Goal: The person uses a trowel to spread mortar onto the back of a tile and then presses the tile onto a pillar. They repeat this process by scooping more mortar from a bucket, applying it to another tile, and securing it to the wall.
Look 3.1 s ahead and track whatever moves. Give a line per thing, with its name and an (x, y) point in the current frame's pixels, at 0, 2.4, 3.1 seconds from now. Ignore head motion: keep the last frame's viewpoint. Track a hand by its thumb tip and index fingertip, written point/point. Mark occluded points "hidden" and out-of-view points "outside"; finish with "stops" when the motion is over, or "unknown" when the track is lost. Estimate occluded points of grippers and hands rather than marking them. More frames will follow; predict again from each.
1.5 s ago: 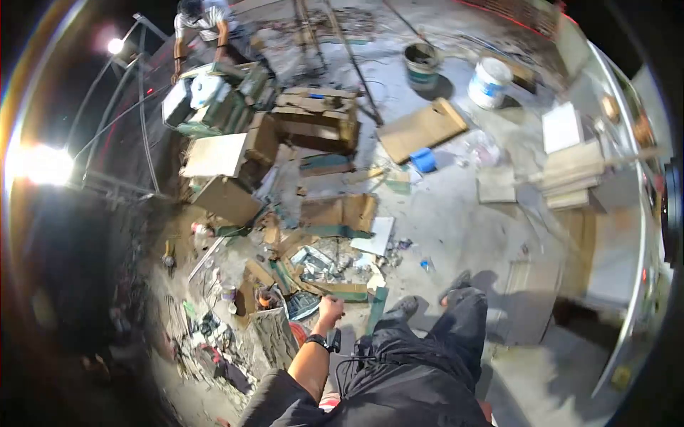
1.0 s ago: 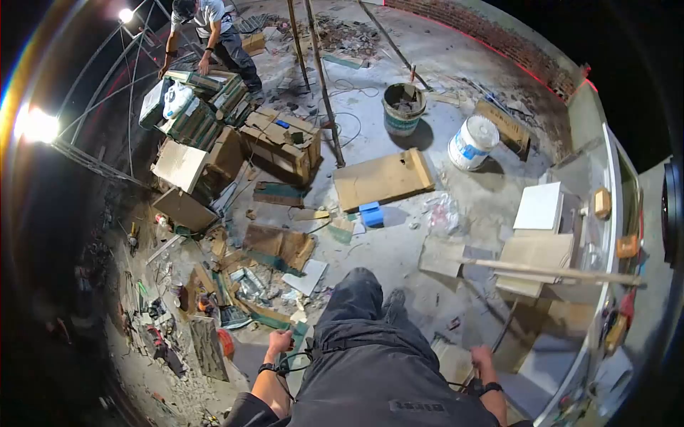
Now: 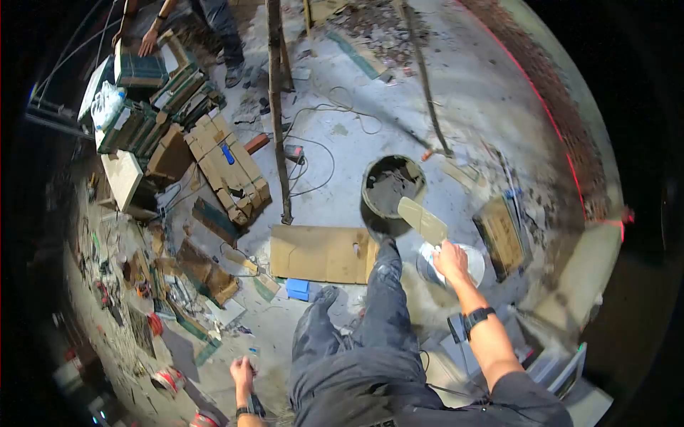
metal mortar trowel: (424, 222) (183, 390) (134, 418)
left hand: (247, 358)/(250, 362) outside outside
right hand: (434, 254)/(442, 252) (178, 388)/(179, 387) (135, 419)/(137, 416)

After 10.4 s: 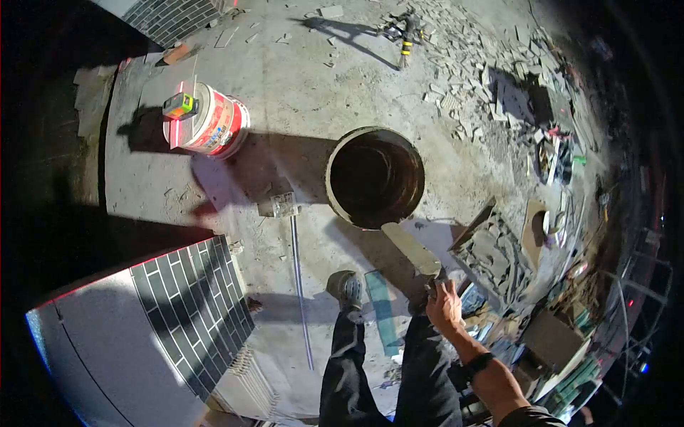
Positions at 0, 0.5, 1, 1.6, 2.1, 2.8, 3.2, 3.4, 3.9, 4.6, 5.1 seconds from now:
metal mortar trowel: hidden hidden (386, 217) (359, 223) (467, 293) (522, 328) (491, 324) (485, 316) hidden hidden hidden
large white speckled tile with mortar-coated back: (495, 258) (495, 258) (495, 258) (495, 258) (495, 258) (495, 258) (495, 258) (495, 258) (500, 262) (551, 381) hidden

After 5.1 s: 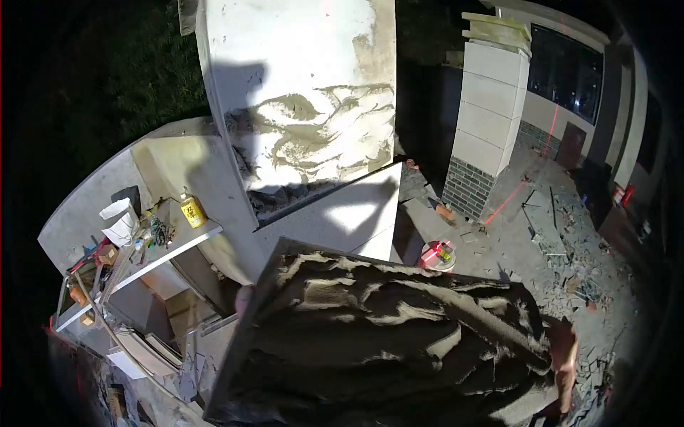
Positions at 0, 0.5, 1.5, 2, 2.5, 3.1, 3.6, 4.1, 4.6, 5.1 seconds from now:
large white speckled tile with mortar-coated back: (390, 336) (337, 189) (310, 127) (309, 127) (315, 122) (283, 134) (262, 148) (266, 142) (292, 129) (300, 126)
left hand: (226, 264)/(245, 247) (188, 230)/(193, 222) (213, 156)/(214, 183) (232, 156)/(215, 181) (270, 141)/(245, 128) (243, 156)/(238, 150) (233, 155)/(226, 149) (247, 137)/(226, 119) (249, 133)/(235, 115) (250, 130)/(238, 112)
right hand: (561, 319)/(545, 314) (477, 143)/(471, 139) (381, 105)/(383, 113) (378, 108)/(385, 115) (353, 114)/(356, 100) (341, 110)/(346, 90) (324, 99)/(328, 82) (328, 105)/(330, 85) (329, 107)/(332, 89) (332, 103)/(335, 82)

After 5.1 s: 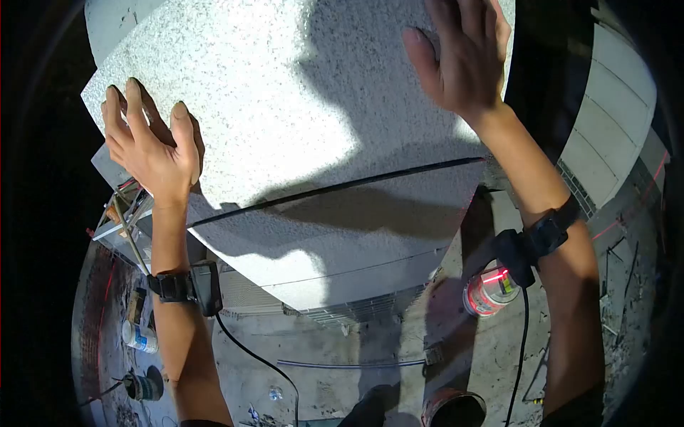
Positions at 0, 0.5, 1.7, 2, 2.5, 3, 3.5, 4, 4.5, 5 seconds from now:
large white speckled tile with mortar-coated back: (305, 85) (308, 86) (303, 115) (300, 121) (263, 118) (293, 37) (359, 28) (379, 49) (369, 41) (348, 36)
left hand: (182, 103)/(136, 76) (179, 93)/(134, 66) (191, 115)/(142, 86) (192, 118)/(144, 89) (188, 117)/(139, 91) (163, 81)/(124, 50) (176, 61)/(133, 30) (181, 62)/(138, 31) stops
right hand: (418, 29)/outside (416, 20)/outside (413, 41)/outside (411, 43)/outside (411, 35)/outside (393, 22)/outside (397, 8)/outside (403, 7)/outside (403, 7)/outside (396, 6)/outside

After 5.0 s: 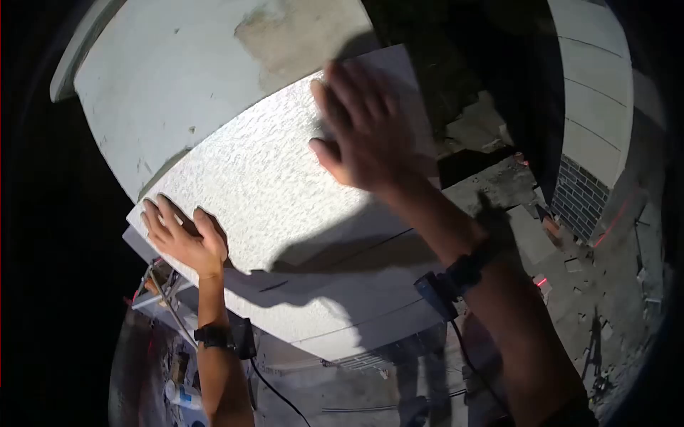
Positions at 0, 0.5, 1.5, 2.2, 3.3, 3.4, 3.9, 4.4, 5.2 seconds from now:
large white speckled tile with mortar-coated back: (291, 179) (262, 204) (219, 230) (221, 220) (228, 226) (231, 225) (290, 196) (316, 183) (299, 186)
left hand: (195, 208)/(160, 193) (192, 216)/(165, 202) (208, 243)/(172, 228) (210, 242)/(173, 228) (213, 243)/(178, 232) (213, 243)/(178, 232) (210, 242)/(176, 227) (175, 223)/(145, 205) (167, 214)/(135, 199)
right hand: (317, 141)/(321, 84) (309, 144)/(317, 86) (320, 157)/(303, 122) (325, 158)/(316, 119) (329, 161)/(315, 128) (331, 157)/(318, 122) (331, 169)/(343, 121) (329, 155)/(339, 108) (257, 122)/(268, 124)

